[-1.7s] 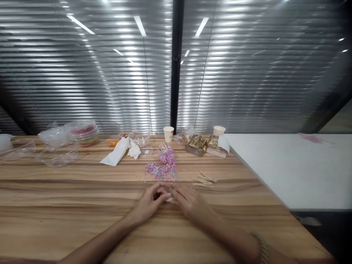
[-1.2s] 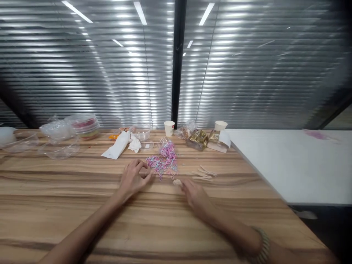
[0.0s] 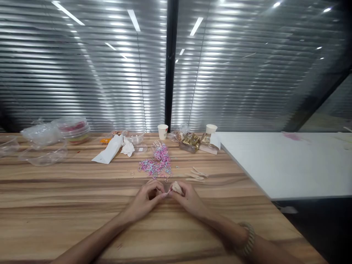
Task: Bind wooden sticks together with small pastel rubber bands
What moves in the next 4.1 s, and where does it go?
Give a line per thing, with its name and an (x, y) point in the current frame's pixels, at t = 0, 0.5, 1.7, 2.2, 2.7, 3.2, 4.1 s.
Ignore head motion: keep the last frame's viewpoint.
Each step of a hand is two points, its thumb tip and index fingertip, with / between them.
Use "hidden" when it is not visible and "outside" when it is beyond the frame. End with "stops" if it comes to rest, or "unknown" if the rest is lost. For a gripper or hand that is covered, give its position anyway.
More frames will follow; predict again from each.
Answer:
bundle of wooden sticks: (177, 188) (176, 186) (170, 186) (169, 192) (167, 200) (166, 201) (172, 184)
small pink rubber band: (167, 194) (169, 198) (158, 184) (164, 191) (165, 198) (164, 200) (171, 193)
left hand: (167, 195)/(165, 197) (168, 203)/(169, 205) (162, 187)/(161, 175) (166, 196)/(167, 180) (166, 198)/(169, 197) (166, 199)/(165, 200) (170, 208)/(171, 209)
right hand: (169, 191)/(172, 194) (171, 187)/(175, 193) (171, 187)/(172, 200) (170, 191)/(171, 205) (168, 199)/(174, 217) (167, 199)/(169, 212) (173, 184)/(170, 195)

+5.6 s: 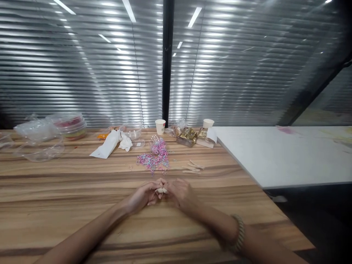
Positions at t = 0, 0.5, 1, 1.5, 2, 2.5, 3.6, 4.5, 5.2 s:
bundle of wooden sticks: (162, 191) (163, 184) (169, 176) (166, 187) (163, 179) (142, 161) (114, 157) outside outside
bundle of wooden sticks: (193, 167) (193, 167) (193, 167) (193, 167) (193, 167) (193, 167) (187, 169) (185, 170) (184, 166)
small pink rubber band: (162, 191) (160, 182) hidden hidden hidden hidden hidden hidden hidden
left hand: (162, 187)/(164, 190) (158, 177)/(159, 182) (161, 184)/(166, 187) (163, 187)/(164, 184) (157, 178)/(157, 178) (139, 160)/(138, 165) (115, 157)/(114, 163) (93, 151)/(99, 150) (139, 168)/(141, 166)
right hand: (168, 194)/(163, 189) (171, 186)/(167, 180) (174, 181)/(174, 182) (168, 190)/(166, 188) (170, 189)/(167, 177) (188, 171)/(190, 160) (192, 171)/(187, 170) (188, 172)/(186, 170) (184, 168)/(184, 169)

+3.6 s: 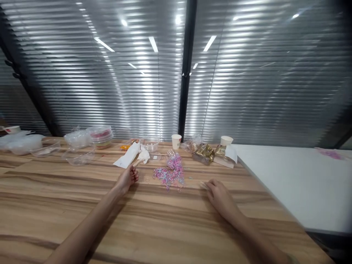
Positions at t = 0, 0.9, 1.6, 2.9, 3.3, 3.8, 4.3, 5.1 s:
bundle of wooden sticks: (135, 165) outside outside hidden hidden hidden hidden hidden
bundle of wooden sticks: (206, 186) (204, 187) (202, 183) (189, 204) (190, 205) (185, 195) (184, 195) (185, 190)
left hand: (136, 165)/(134, 171) (118, 158)/(123, 157) (156, 178)/(159, 177) (185, 214)/(183, 198) (184, 209)/(183, 204) (179, 198)/(177, 194) (180, 199)/(179, 190) (177, 195)/(179, 189)
right hand: (210, 189)/(204, 187) (206, 190)/(203, 188) (202, 184)/(201, 185) (191, 207)/(184, 195) (191, 209)/(183, 196) (190, 196)/(184, 195) (188, 196)/(185, 197) (190, 193)/(188, 188)

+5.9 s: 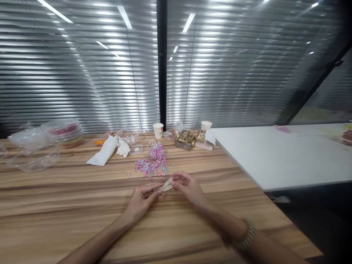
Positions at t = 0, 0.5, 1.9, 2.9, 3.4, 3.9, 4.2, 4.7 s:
bundle of wooden sticks: (166, 186) (167, 189) (164, 195) (174, 184) (178, 179) (172, 182) (172, 184) (170, 189)
small lilac rubber band: hidden hidden hidden (150, 180) (162, 182) (165, 189) (164, 188) (165, 194)
left hand: (162, 192)/(166, 185) (163, 193)/(169, 187) (163, 194)/(163, 192) (151, 181)/(150, 182) (159, 185)/(160, 187) (163, 191)/(164, 194) (161, 188)/(161, 190) (163, 196)/(165, 199)
right hand: (171, 183)/(170, 177) (170, 187)/(166, 184) (168, 199)/(161, 192) unknown

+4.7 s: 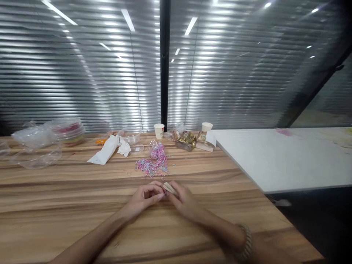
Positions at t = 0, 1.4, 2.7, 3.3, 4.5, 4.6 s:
bundle of wooden sticks: (170, 188) (172, 185) (162, 194) (163, 191) (161, 202) (163, 197)
left hand: (163, 195)/(165, 199) (167, 197)/(168, 198) (160, 197)/(165, 189) (165, 194)/(165, 192) (162, 188)/(162, 196) (162, 189)/(161, 198)
right hand: (167, 192)/(166, 194) (168, 188)/(166, 185) (167, 199)/(157, 201) (167, 193)/(165, 197) (169, 205)/(169, 207) (168, 201)/(169, 203)

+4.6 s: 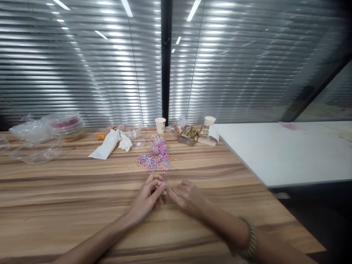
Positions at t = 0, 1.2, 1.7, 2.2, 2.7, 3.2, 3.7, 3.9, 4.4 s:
bundle of wooden sticks: (166, 192) (166, 191) (169, 191) (171, 188) (177, 185) (177, 183) (179, 182) (179, 183) (180, 178)
small pastel rubber band: hidden hidden hidden hidden hidden hidden hidden (142, 166) (165, 187)
left hand: (165, 184)/(164, 193) (165, 185)/(165, 193) (151, 172)/(154, 166) (166, 189)/(166, 187) (166, 190)/(166, 190) (142, 168)/(139, 158) (139, 167)/(140, 160) (142, 168)/(145, 162) (162, 188)/(167, 184)
right hand: (171, 196)/(171, 197) (171, 197)/(168, 193) (173, 194)/(167, 195) (169, 190)/(167, 185) (170, 189)/(167, 195) (173, 184)/(174, 194) (174, 178)/(176, 189) (174, 180)/(177, 191) (174, 182)/(172, 178)

